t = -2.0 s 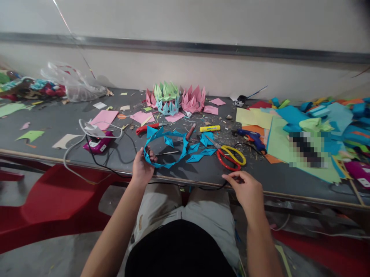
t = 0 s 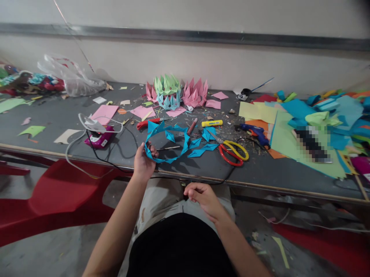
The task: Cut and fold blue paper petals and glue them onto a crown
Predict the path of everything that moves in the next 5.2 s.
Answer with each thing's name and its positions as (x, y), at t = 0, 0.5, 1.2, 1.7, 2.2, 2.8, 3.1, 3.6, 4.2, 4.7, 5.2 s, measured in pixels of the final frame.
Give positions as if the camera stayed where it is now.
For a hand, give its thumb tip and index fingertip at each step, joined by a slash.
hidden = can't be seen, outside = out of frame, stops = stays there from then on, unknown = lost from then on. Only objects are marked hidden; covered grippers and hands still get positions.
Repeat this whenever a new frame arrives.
left hand: (145, 141)/(150, 144) (145, 141)/(150, 143) (145, 142)/(150, 143) (145, 143)/(150, 144) (145, 142)/(151, 143) (145, 142)/(150, 144) (146, 140)/(152, 143) (148, 135)/(146, 130) (185, 177)/(188, 181) (166, 184)/(172, 183) (164, 190)/(169, 192)
right hand: (186, 192)/(186, 194) (193, 189)/(189, 192) (197, 186)/(191, 189) (197, 190)/(192, 190) (198, 187)/(192, 191) (188, 196)/(188, 188) (181, 199)/(179, 196) (162, 212)/(160, 211) (165, 225)/(159, 226) (213, 155)/(210, 148) (213, 151)/(210, 146)

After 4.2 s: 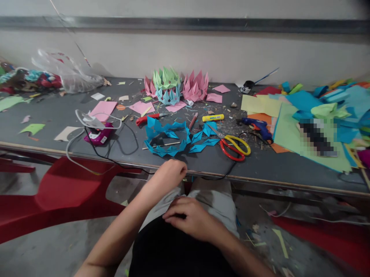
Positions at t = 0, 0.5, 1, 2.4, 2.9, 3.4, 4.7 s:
left hand: (185, 172)/(188, 176) (166, 180)/(172, 179) (164, 186)/(168, 188) (172, 170)/(175, 169) (178, 162)/(179, 168) (194, 171)/(194, 175) (185, 164)/(192, 162)
right hand: (166, 219)/(160, 221) (213, 150)/(210, 143) (213, 146)/(210, 141) (211, 151)/(208, 142) (189, 170)/(183, 170) (172, 199)/(164, 199) (205, 157)/(202, 163)

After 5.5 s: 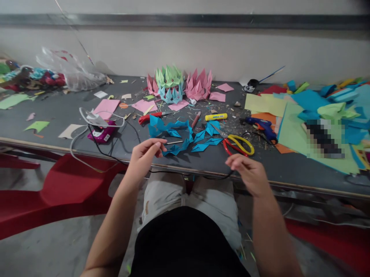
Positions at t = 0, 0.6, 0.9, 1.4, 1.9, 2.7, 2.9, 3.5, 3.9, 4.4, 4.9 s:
blue paper crown: (172, 137) (172, 137) (172, 137) (174, 130) (200, 122) (206, 123) (206, 126) (205, 134) (206, 140) (199, 142) (200, 144)
left hand: (160, 143)/(166, 143) (146, 127)/(142, 124) (194, 138)/(186, 139) (188, 136)/(189, 136) (199, 129)/(201, 124) (201, 128)/(211, 130) (201, 127)/(208, 130) (204, 133)/(208, 133) (208, 135)/(207, 134) (197, 116)/(202, 114) (199, 135)/(209, 129)
right hand: (231, 163)/(231, 170) (240, 163)/(240, 167) (208, 152)/(207, 155) (200, 146)/(200, 145) (206, 132)/(209, 124) (214, 133)/(211, 127) (216, 130)/(208, 126) (214, 134)/(210, 130) (215, 131)/(206, 131) (227, 123)/(219, 124) (218, 147)/(215, 148)

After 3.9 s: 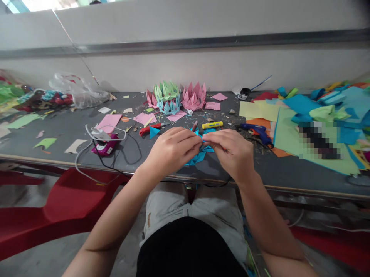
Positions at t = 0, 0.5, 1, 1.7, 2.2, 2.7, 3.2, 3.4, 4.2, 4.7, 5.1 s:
blue paper crown: (194, 152) (188, 154) (189, 156) (183, 165) (179, 182) (187, 185) (207, 187) (205, 173) (201, 168) (200, 172) (203, 175)
left hand: (202, 145)/(201, 144) (190, 129)/(195, 127) (195, 145)/(203, 139) (195, 143)/(204, 142) (196, 154)/(204, 151) (199, 150)/(204, 144) (209, 158)/(206, 154) (202, 148)/(198, 145) (197, 142)/(193, 137) (199, 147)/(198, 137) (208, 166)/(210, 147)
right hand: (208, 141)/(200, 141) (220, 133)/(212, 134) (212, 156)/(209, 157) (204, 148)/(204, 144) (218, 149)/(217, 146) (212, 152)/(213, 149) (207, 155)/(205, 154) (217, 146)/(214, 143) (209, 155)/(201, 153) (208, 154)/(204, 155) (209, 159)/(206, 161)

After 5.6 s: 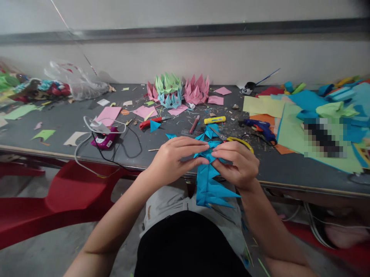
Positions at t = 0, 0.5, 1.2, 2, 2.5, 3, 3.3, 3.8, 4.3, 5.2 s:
blue paper crown: (210, 175) (209, 179) (208, 176) (210, 169) (215, 159) (194, 149) (196, 147) (186, 127) (183, 133) (184, 136)
dark blue hot glue gun: (263, 128) (263, 128) (263, 128) (263, 128) (263, 128) (263, 128) (263, 128) (260, 126) (246, 132) (212, 146)
left hand: (208, 163)/(214, 152) (203, 158)/(210, 158) (203, 157)/(205, 157) (192, 141)/(193, 139) (196, 145)/(195, 142) (172, 128)/(184, 134) (183, 139)/(188, 130) (172, 137)/(174, 132) (172, 144)/(174, 140) (173, 149)/(171, 146)
right hand: (211, 157)/(209, 158) (211, 159)/(209, 160) (207, 154)/(205, 158) (206, 147)/(201, 145) (196, 127)/(192, 131) (174, 172)/(174, 173) (181, 179)/(181, 182) (261, 127)/(266, 125) unknown

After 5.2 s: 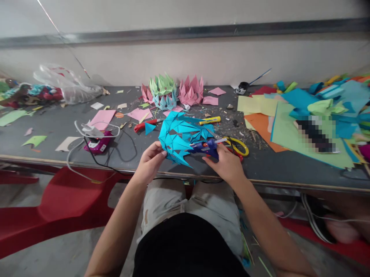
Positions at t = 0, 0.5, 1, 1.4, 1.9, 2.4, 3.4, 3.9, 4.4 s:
blue paper crown: (178, 138) (176, 134) (180, 135) (183, 136) (183, 136) (183, 136) (184, 137) (178, 137) (171, 138)
dark blue hot glue gun: (207, 147) (202, 145) (202, 145) (205, 145) (206, 146) (209, 146) (212, 146) (254, 126) (259, 125)
right hand: (206, 155)/(211, 147) (205, 153)/(206, 146) (206, 154)/(207, 145) (208, 154)/(206, 146) (210, 155)/(208, 146) (214, 155)/(212, 145) (215, 154)/(215, 144) (249, 135)/(257, 129) (258, 127)/(259, 133)

